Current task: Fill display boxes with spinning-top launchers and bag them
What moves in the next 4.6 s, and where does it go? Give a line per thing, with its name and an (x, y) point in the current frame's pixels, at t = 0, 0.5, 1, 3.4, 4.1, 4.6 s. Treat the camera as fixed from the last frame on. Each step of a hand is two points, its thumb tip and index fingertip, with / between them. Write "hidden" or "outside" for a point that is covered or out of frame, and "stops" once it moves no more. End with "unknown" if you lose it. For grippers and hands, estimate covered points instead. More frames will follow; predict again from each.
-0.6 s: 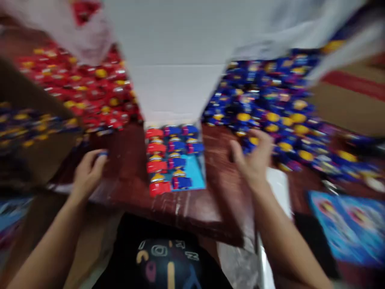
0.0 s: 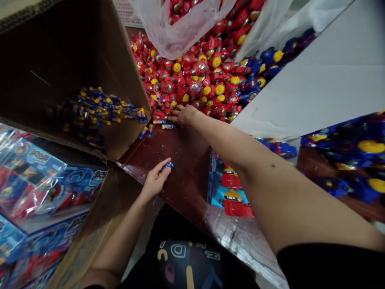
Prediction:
red spinning-top launcher: hidden (184, 156) (224, 182) (289, 194) stops
red spinning-top launcher: hidden (197, 128) (197, 128) hidden (289, 223) outside
small blue and yellow stick: (169, 165) (163, 157) (186, 179) hidden hidden hidden
small blue and yellow stick: (168, 126) (168, 126) (168, 126) (172, 137) (263, 236) outside
left hand: (171, 165)/(170, 159) (162, 160)/(162, 160) (195, 186)/(199, 176) (170, 145)/(174, 140) (239, 222)/(245, 209) (275, 249)/(307, 246)
right hand: (174, 122)/(173, 120) (179, 161)/(176, 154) (211, 191)/(210, 173) unknown

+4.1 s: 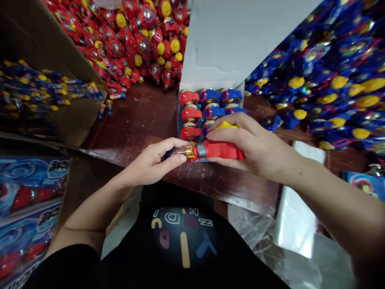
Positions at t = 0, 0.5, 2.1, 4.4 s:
red spinning-top launcher: (221, 148) (277, 176) hidden (238, 156)
small blue and yellow stick: (180, 151) (267, 177) hidden hidden
left hand: (186, 160)/(193, 150) (219, 174)/(236, 161) (205, 85)/(185, 96) (174, 130)/(170, 114)
right hand: (213, 157)/(204, 138) (265, 187)/(259, 164) (333, 74)/(281, 103) (294, 168)/(298, 169)

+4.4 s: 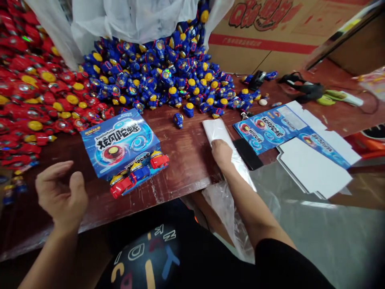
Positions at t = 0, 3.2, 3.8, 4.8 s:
blue printed display box: (122, 149) (122, 149) (122, 149) (146, 182)
red spinning-top launcher: (159, 161) (159, 161) (159, 161) (181, 209)
clear plastic bag: (227, 149) (183, 222) (169, 250) (166, 244)
left hand: (84, 176)/(70, 167) (109, 216)/(111, 208) (128, 251)/(126, 233) unknown
right hand: (207, 143)/(211, 142) (179, 198)/(184, 188) (192, 221)/(187, 217) (173, 185)/(176, 181)

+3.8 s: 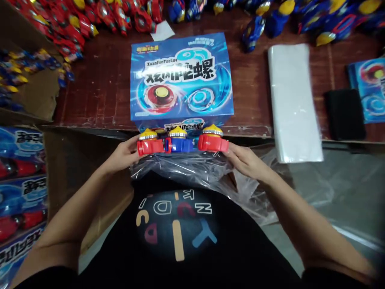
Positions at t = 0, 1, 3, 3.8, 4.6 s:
blue printed display box: (180, 88) (181, 97) outside outside outside
clear plastic bag: (186, 169) (186, 161) (219, 0) hidden hidden
right hand: (224, 152)/(214, 152) (223, 94)/(221, 103) outside unknown

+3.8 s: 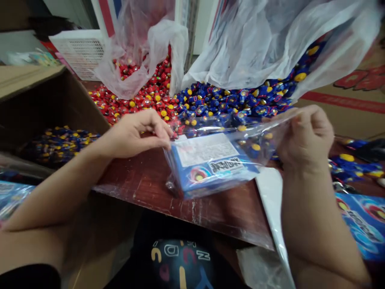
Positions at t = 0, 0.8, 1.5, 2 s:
clear plastic bag: (226, 153) (210, 172) (214, 158) (215, 151)
left hand: (170, 143)/(159, 139) (165, 142)/(162, 111) unknown
right hand: (299, 115)/(292, 129) (156, 161)/(180, 160) unknown

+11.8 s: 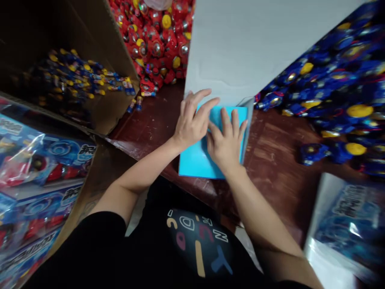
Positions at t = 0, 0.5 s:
light blue cardboard insert: (209, 146) (200, 145)
left hand: (207, 111)/(215, 99) (144, 108)/(139, 103)
right hand: (204, 135)/(203, 122) (194, 117)/(198, 106)

